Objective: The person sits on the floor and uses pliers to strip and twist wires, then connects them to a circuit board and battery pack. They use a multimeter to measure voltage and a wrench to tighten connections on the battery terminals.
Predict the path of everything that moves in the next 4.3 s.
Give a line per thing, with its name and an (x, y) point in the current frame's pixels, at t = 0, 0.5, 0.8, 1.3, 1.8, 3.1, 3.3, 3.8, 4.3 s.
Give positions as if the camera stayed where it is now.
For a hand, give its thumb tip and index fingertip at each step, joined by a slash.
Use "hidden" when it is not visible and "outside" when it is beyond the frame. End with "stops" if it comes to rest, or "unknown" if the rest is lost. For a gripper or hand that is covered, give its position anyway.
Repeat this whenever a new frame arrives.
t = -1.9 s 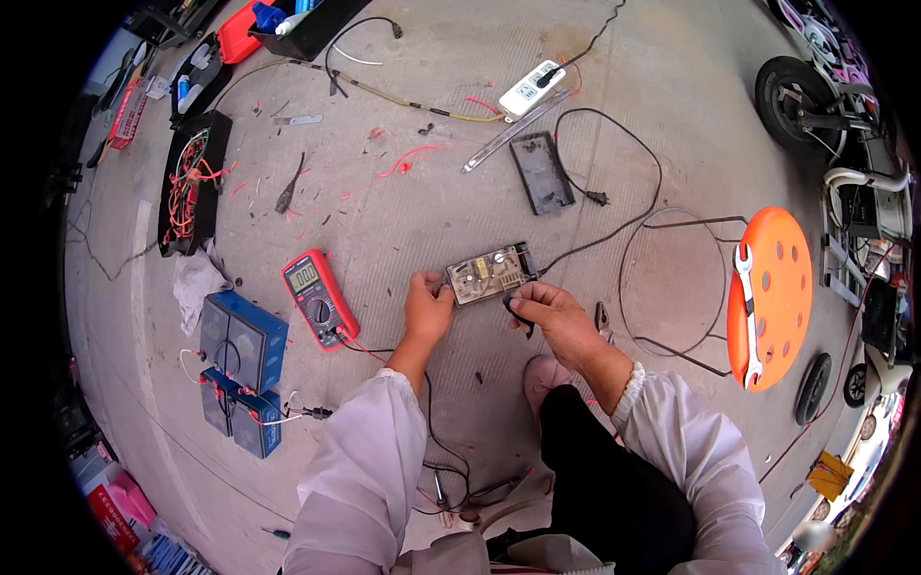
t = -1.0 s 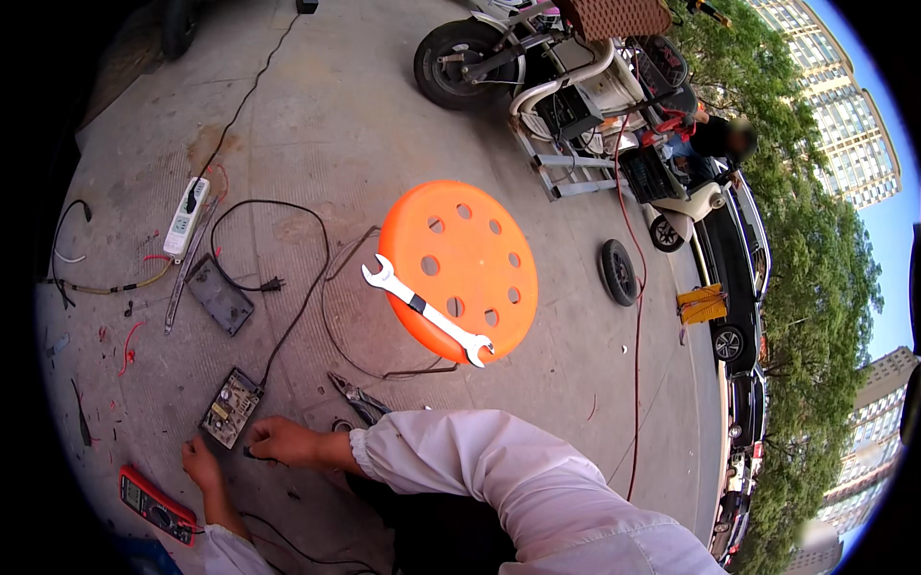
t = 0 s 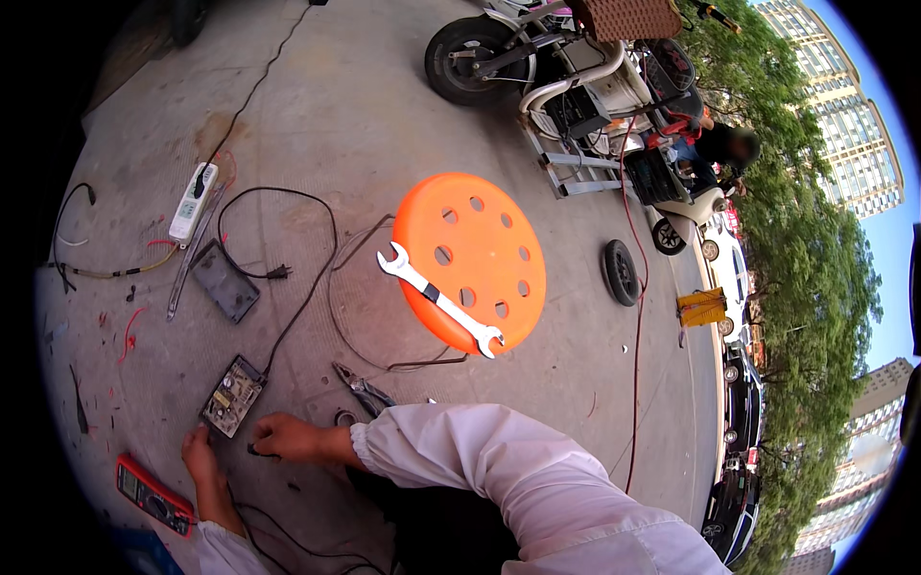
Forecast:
black electrical tape strip: (256, 450) (237, 443) (229, 437) (216, 434) (218, 433) (214, 447) (210, 450) (216, 442) (213, 423)
black charger output cable: (279, 529) (279, 537) (281, 535) (274, 529) (275, 530) (275, 523) (273, 526) (274, 526) (310, 559)
right hand: (255, 447)/(259, 447) (234, 439)/(240, 443) (224, 435)/(232, 440) (217, 428)/(227, 438) (215, 426)/(226, 439) (211, 431)/(222, 439) (209, 437)/(221, 443) (211, 426)/(218, 436) (204, 417)/(216, 429)

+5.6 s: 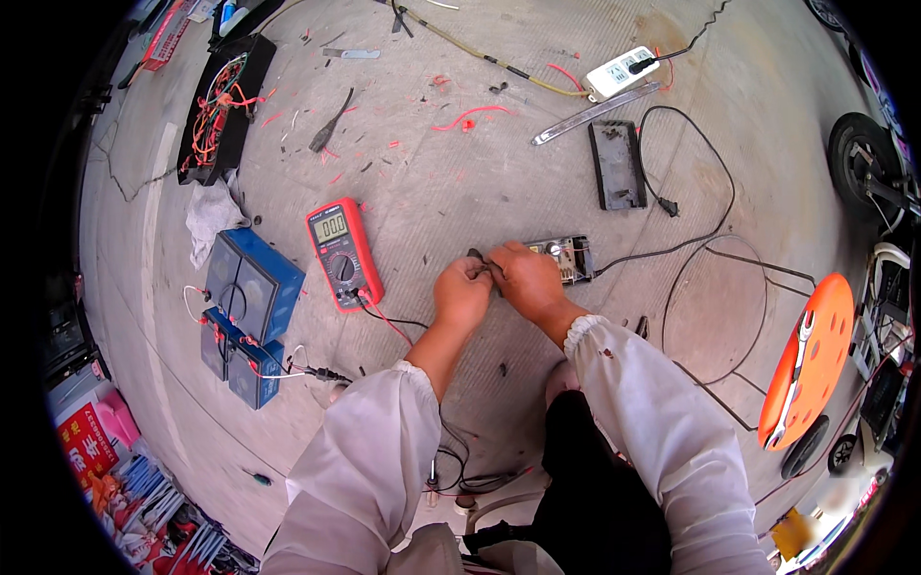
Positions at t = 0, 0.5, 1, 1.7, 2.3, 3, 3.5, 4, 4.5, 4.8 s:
black electrical tape strip: (476, 257) (481, 265) (498, 274) (486, 278) (494, 272) (492, 263) (479, 240) (478, 238) (474, 255) (484, 272)
black charger output cable: (449, 427) (446, 399) (449, 384) (449, 384) (448, 384) (447, 386) (444, 399) (445, 396) (448, 389) (448, 388)
right hand: (497, 267)/(496, 264) (502, 269)/(499, 262) (502, 282)/(508, 275) (491, 285)/(493, 288) (501, 284)/(503, 297) (499, 251)/(507, 266) (499, 241)/(501, 250) (494, 280)/(499, 275) (494, 280)/(492, 278) (493, 283)/(490, 281)

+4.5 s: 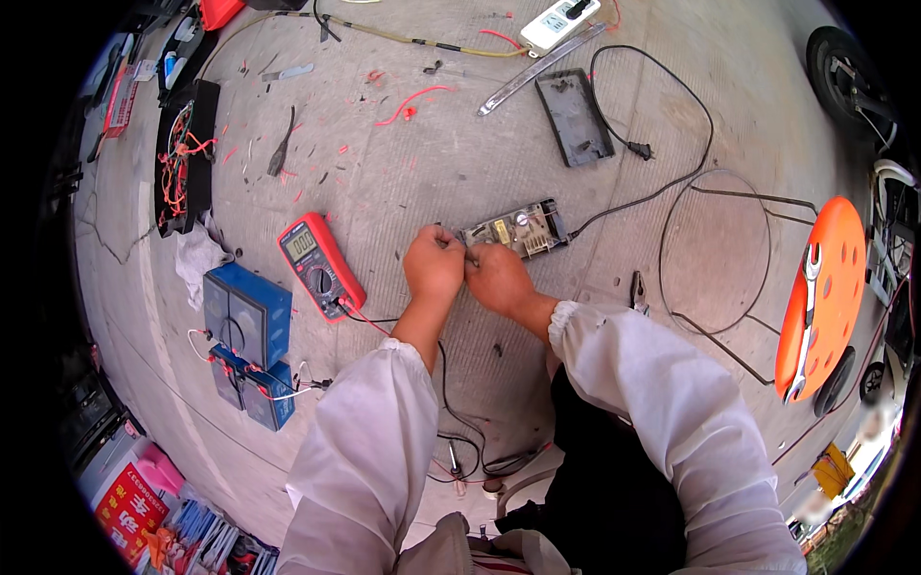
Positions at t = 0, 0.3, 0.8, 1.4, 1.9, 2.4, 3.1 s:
black electrical tape strip: (443, 241) (457, 256) (464, 254) (462, 253) (460, 240) (449, 238) (442, 239)
right hand: (467, 263)/(467, 260) (466, 265)/(465, 264) (468, 260)/(475, 244) (473, 256)/(474, 268) (467, 226)/(472, 245) (461, 218)/(462, 221) (467, 266)/(463, 265)

